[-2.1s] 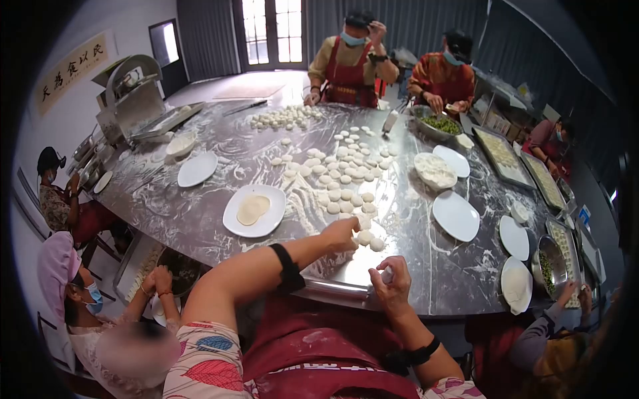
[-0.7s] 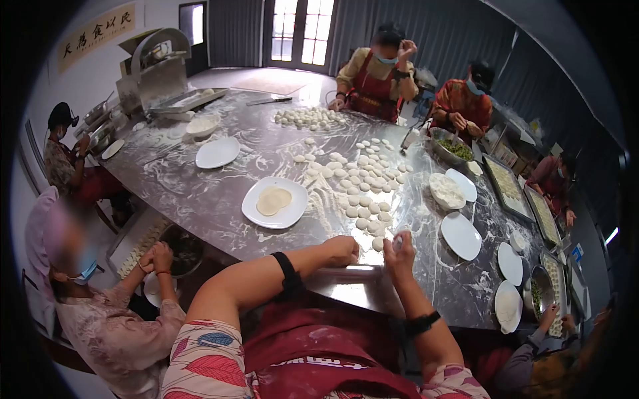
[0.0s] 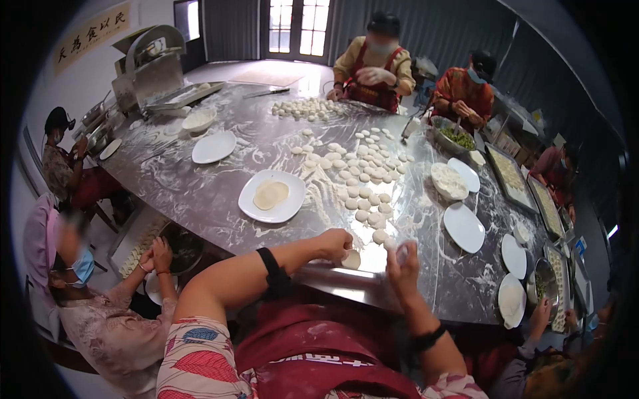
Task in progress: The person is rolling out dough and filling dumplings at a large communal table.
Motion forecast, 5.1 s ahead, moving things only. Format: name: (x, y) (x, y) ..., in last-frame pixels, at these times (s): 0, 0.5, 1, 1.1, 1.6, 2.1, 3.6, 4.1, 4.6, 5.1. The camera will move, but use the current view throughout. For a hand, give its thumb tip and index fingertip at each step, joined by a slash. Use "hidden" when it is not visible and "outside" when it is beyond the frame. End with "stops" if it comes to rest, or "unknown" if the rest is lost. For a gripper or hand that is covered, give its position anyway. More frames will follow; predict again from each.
steel rolling pin with handle: (341, 278) (345, 273) (346, 268) (346, 263) (347, 259) (346, 260) (345, 262) (342, 262) (330, 278) (341, 284)
round piece of dumpling dough: (350, 259) (355, 261) (357, 256) (358, 252) (357, 249) hidden (359, 249) (325, 225) (292, 199) (285, 203)
left hand: (347, 257)/(346, 253) (349, 257)/(348, 255) (351, 255)/(351, 253) (353, 254)/(353, 251) (360, 248)/(354, 248) (355, 249)/(354, 248) (356, 250)/(354, 247) (354, 251)/(347, 251) (285, 178)/(277, 185) (368, 222)/(362, 216)
right hand: (391, 250)/(399, 249) (392, 241)/(400, 240) (390, 235)/(399, 232) (388, 232)/(398, 228) (385, 224)/(395, 220) (386, 226)/(396, 221) (385, 227)/(396, 224) (387, 230)/(397, 225) (390, 267)/(399, 266) (390, 270)/(400, 267)

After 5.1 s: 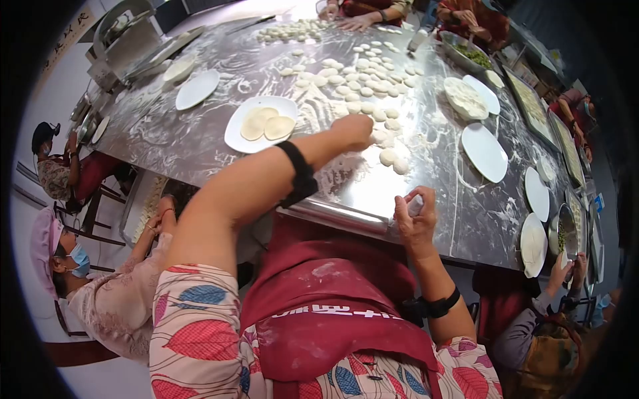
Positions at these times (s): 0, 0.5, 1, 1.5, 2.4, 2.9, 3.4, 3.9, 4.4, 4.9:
steel rolling pin with handle: (341, 216) (346, 218) (343, 194) (345, 202) (341, 206) (348, 189) (344, 194) (342, 211) stops
round piece of dumpling dough: (378, 136) (374, 150) (361, 179) (362, 186) (352, 162) (361, 176) (362, 178) (360, 185) stops
left hand: (372, 140)/(364, 134) (369, 154)/(368, 145) (357, 182)/(357, 180) (358, 183)/(358, 180) (337, 151)/(341, 150) (357, 176)/(354, 171) (358, 179)/(353, 174) (352, 179)/(353, 176) stops
right hand: (399, 198)/(412, 195) (400, 203)/(412, 201) (396, 157)/(405, 156) (400, 165)/(410, 162) (399, 179)/(409, 176) (394, 147)/(405, 141) (397, 156)/(408, 151) (400, 183)/(411, 178) (400, 191)/(413, 186) (401, 188)/(413, 183)

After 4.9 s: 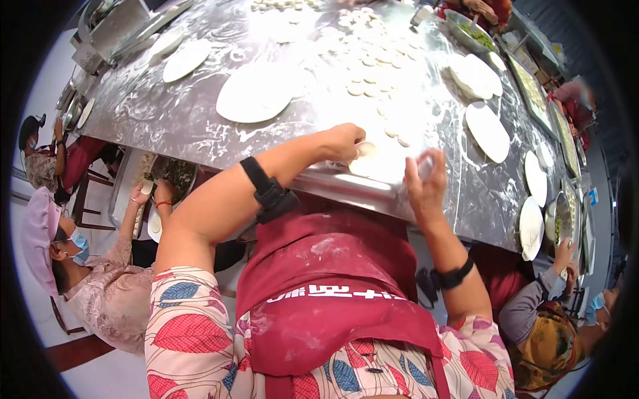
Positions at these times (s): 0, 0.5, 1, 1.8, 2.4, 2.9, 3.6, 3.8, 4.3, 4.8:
steel rolling pin with handle: (348, 185) (347, 181) (347, 190) (352, 192) (353, 191) (346, 181) (348, 158) (345, 190) (344, 176) (344, 176)
round piece of dumpling dough: (363, 159) (361, 158) (364, 161) (255, 95) stops
round piece of dumpling dough: (391, 131) (391, 131) (391, 131) (391, 131) (361, 153) (352, 161) (356, 165) (357, 166) (355, 154) (360, 156)
left hand: (356, 152)/(357, 148) (352, 148)/(355, 149) (359, 154)/(358, 147) (389, 121)/(391, 115) (366, 151)/(363, 144) (352, 148)/(351, 147) (358, 146)/(358, 141) (364, 159)/(366, 152) (350, 147)/(344, 142) (354, 152)/(352, 149)
right hand: (410, 161)/(423, 156) (408, 155)/(421, 150) (410, 176)/(422, 171) (408, 177)/(421, 175) (412, 172)/(425, 171) (412, 142)/(419, 141) (401, 117)/(414, 112) (409, 173)/(421, 172) (409, 145)/(420, 140) (408, 149)/(420, 143)

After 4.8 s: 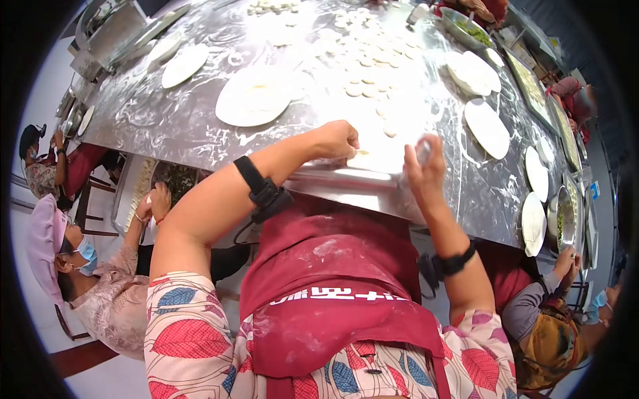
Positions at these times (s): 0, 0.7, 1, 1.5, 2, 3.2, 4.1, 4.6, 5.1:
steel rolling pin with handle: (344, 178) (351, 162) (346, 178) (347, 172) (349, 169) (350, 178) (346, 190) (357, 195) (349, 170)
round piece of dumpling dough: (360, 157) (370, 147) (365, 157) (367, 155) (366, 153) (366, 153) (257, 100) stops
round piece of dumpling dough: (390, 131) (390, 131) (390, 131) (390, 131) (390, 131) (390, 131) (390, 131) (386, 149) (365, 155)
left hand: (354, 153)/(352, 151) (365, 149)/(359, 146) (358, 156)/(356, 153) (359, 153)/(358, 152) (363, 151)/(360, 149) (358, 156)/(353, 152) (366, 107)/(363, 103) (383, 142)/(383, 130) (361, 156)/(360, 152)
right hand: (407, 148)/(420, 143) (402, 121)/(414, 114) (408, 144)/(421, 138) (407, 137)/(420, 132) (406, 133)/(420, 128) (410, 145)/(421, 137) (415, 169)/(421, 167) (416, 175)/(424, 174) (408, 133)/(416, 132)

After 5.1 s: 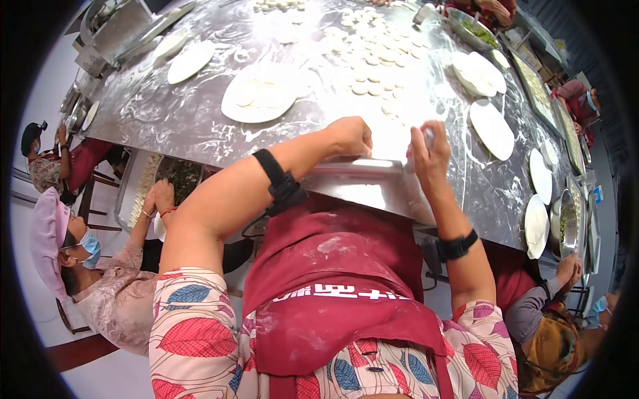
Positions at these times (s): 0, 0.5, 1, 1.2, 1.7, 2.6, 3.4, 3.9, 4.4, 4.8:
steel rolling pin with handle: (354, 168) (353, 178) (351, 183) (352, 165) (355, 159) (355, 167) (350, 190) (349, 192) (338, 186) (344, 185)
round piece of dumpling dough: (370, 153) (371, 159) (367, 162) (370, 152) (373, 148) (372, 151) (367, 162) (363, 163) (331, 121) (305, 100)
left hand: (366, 154)/(366, 150) (368, 154)/(369, 149) (361, 150)/(360, 147) (362, 149)/(361, 147) (369, 147)/(366, 146) (365, 153)/(363, 150) (363, 150)/(364, 149) (359, 150)/(359, 148) (327, 114)/(326, 107) (308, 74)/(304, 62)
right hand: (414, 132)/(421, 131) (414, 149)/(426, 144) (414, 163)/(426, 157) (411, 129)/(424, 123) (408, 122)/(420, 115) (411, 132)/(423, 126) (412, 172)/(427, 165) (413, 179)/(426, 174) (414, 172)/(427, 167) (414, 170)/(427, 165)

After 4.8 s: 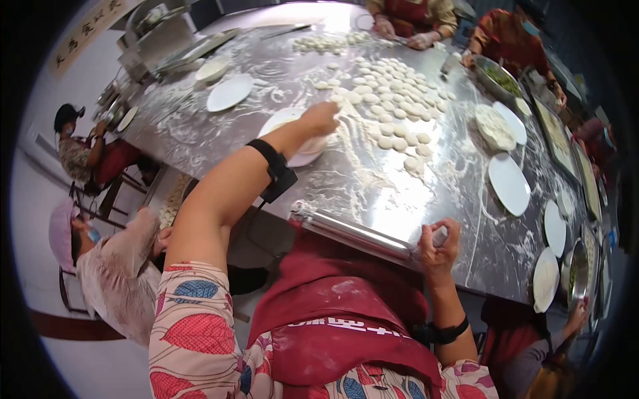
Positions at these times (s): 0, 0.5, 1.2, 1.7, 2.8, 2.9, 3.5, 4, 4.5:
steel rolling pin with handle: (359, 236) (372, 243) (371, 224) (369, 235) (369, 222) (371, 212) (369, 232) (367, 237) (368, 238)
round piece of dumpling dough: (333, 150) (310, 127) (310, 127) (310, 127) (310, 127) (310, 127) (310, 127) (310, 127) hidden
round piece of dumpling dough: (411, 164) (409, 179) (385, 207) (379, 213) (386, 208) (389, 199) (387, 211) stops
left hand: (338, 124)/(335, 112) (400, 187)/(402, 175) (381, 206)/(381, 206) (381, 206)/(383, 202) (379, 206)/(379, 203) (383, 202)/(383, 198) (384, 207)/(383, 204) (381, 206)/(383, 204) (381, 213)/(380, 206)
right hand: (426, 228)/(438, 224) (425, 231)/(439, 227) (427, 198)/(438, 196) (429, 211)/(439, 208) (427, 193)/(438, 189) (426, 184)/(436, 180) (429, 210)/(440, 206) (426, 224)/(439, 220) (431, 221)/(442, 213)

